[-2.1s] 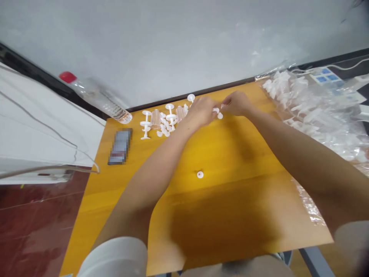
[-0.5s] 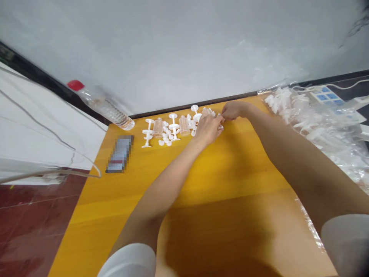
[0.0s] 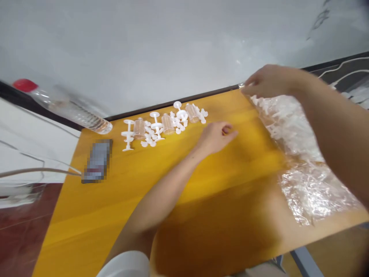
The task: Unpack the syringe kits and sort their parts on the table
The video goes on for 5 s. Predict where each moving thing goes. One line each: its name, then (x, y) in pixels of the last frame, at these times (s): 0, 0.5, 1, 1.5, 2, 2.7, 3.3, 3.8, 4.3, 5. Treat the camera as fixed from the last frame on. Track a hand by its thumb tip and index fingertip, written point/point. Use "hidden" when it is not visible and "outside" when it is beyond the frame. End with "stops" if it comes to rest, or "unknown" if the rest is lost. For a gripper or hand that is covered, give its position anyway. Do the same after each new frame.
clear plastic kit bag: hidden (305, 127) (300, 122) (315, 113) (203, 180) (192, 184) (193, 185) (202, 195) (210, 198) (210, 198)
clear syringe barrel: hidden hidden hidden (313, 105) (207, 181) (208, 181) (207, 186) (126, 208) (197, 181) (211, 169)
white syringe plunger: hidden hidden hidden hidden (183, 178) (191, 185) (182, 195) (54, 249) (148, 199) (188, 181)
left hand: (236, 133)/(232, 131) (302, 149)/(278, 151) (269, 131)/(268, 132) (277, 139)/(271, 137) (170, 185)/(170, 167) (161, 196)/(158, 193) (170, 207)/(168, 198) outside (112, 229)/(87, 222) (193, 189)/(185, 165)
right hand: (240, 92)/(246, 92) (368, 176)/outside (300, 133)/(308, 118) (333, 122)/(336, 110) unknown

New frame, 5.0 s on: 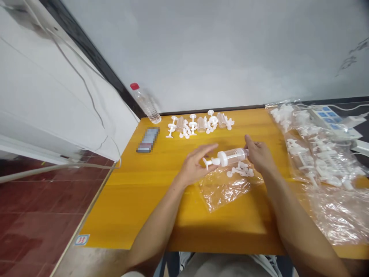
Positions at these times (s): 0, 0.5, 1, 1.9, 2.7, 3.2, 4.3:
clear syringe barrel: (234, 156) (221, 157) (219, 158) (213, 153) (208, 152) (209, 152) (241, 117)
white syringe plunger: (215, 162) (201, 159) (201, 159) (196, 155) (191, 154) (191, 153) (239, 111)
white syringe tip: hidden hidden hidden (227, 150) (246, 113) hidden hidden
left hand: (219, 166)/(218, 147) (215, 159)/(211, 153) (215, 163)/(211, 156) (207, 156)/(204, 150) (198, 147)/(199, 150) (199, 147)/(200, 149) (246, 113)/(239, 114)
right hand: (243, 135)/(246, 154) (234, 141)/(246, 160) (231, 145)/(242, 163) (228, 150)/(231, 159) (246, 117)/(246, 115) unknown

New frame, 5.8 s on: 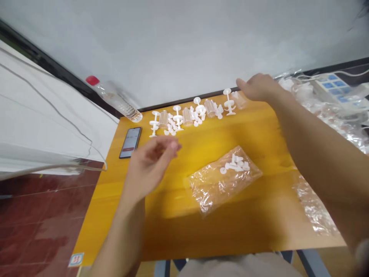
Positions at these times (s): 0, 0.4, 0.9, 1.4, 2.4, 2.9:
clear plastic kit bag: (224, 179) (217, 179) (220, 181) (222, 172) (225, 168) (230, 168)
left hand: (178, 145)/(176, 146) (195, 197)/(192, 200) (203, 200)/(204, 196) (202, 191)/(206, 177) (208, 185)/(216, 172) (215, 186)/(225, 175)
right hand: (238, 82)/(251, 98) (238, 168)/(238, 159) (248, 170)/(246, 158) (251, 155)/(254, 145) (259, 149)/(251, 144) (256, 150)/(250, 146)

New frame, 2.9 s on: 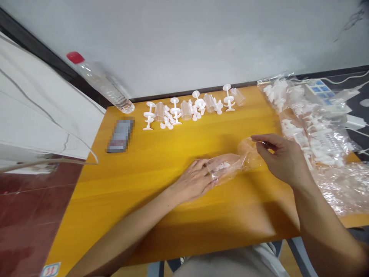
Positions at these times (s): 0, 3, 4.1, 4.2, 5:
clear plastic kit bag: (234, 162) (324, 182) stops
white plastic nozzle: hidden (224, 164) (249, 96) (249, 96) hidden
left hand: (216, 181)/(226, 169) (203, 172)/(204, 163) (245, 89)/(246, 87) (244, 91)/(245, 88) (212, 155)/(207, 154)
right hand: (259, 144)/(253, 140) (295, 182)/(300, 157) (250, 96)/(251, 96) (250, 97)/(250, 97) (242, 124)/(236, 119)

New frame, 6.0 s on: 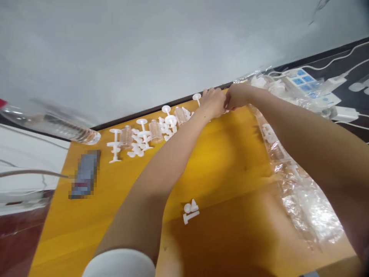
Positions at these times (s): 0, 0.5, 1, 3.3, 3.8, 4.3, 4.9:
white plastic nozzle: (227, 110) (221, 115) (221, 115) hidden hidden hidden hidden
long white plastic nozzle: (190, 216) (190, 216) (190, 216) (220, 142) hidden hidden hidden
clear plastic kit bag: (280, 153) (280, 153) (280, 153) (280, 153) (280, 153) (271, 158) (184, 221)
white syringe plunger: hidden hidden hidden hidden hidden (283, 171) (181, 211)
clear syringe barrel: hidden hidden hidden hidden hidden (267, 150) (203, 195)
left hand: (225, 109)/(223, 107) (193, 175)/(190, 170) (188, 223)/(186, 211) (221, 141)/(221, 141) (241, 110)/(239, 113) (247, 131)/(247, 131) (178, 217)/(172, 208)
right hand: (230, 108)/(228, 106) (228, 110)/(225, 100) (194, 220)/(193, 219) (240, 104)/(251, 113) (310, 92)/(323, 103) (362, 206)/(365, 190) (197, 210)/(205, 172)

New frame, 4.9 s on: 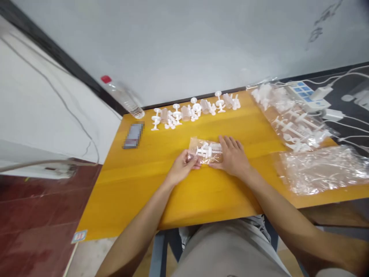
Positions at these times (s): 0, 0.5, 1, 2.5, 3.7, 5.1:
clear plastic kit bag: (206, 152) (201, 155) (202, 156) (211, 156) (210, 159) (243, 134)
white syringe plunger: (203, 152) (199, 155) (197, 158) (156, 143) (148, 149) (148, 149)
clear syringe barrel: (216, 151) (214, 155) (215, 155) (225, 155) (218, 158) (191, 149)
left hand: (201, 156)/(194, 157) (181, 159)/(178, 159) (191, 165)/(194, 155) (151, 151)/(144, 153) (205, 165)/(203, 164) (181, 152)/(180, 147)
right hand: (210, 164)/(219, 138) (211, 161)/(214, 144) (211, 163)/(214, 139) (221, 162)/(220, 143) (216, 166)/(215, 147) (206, 138)/(214, 158)

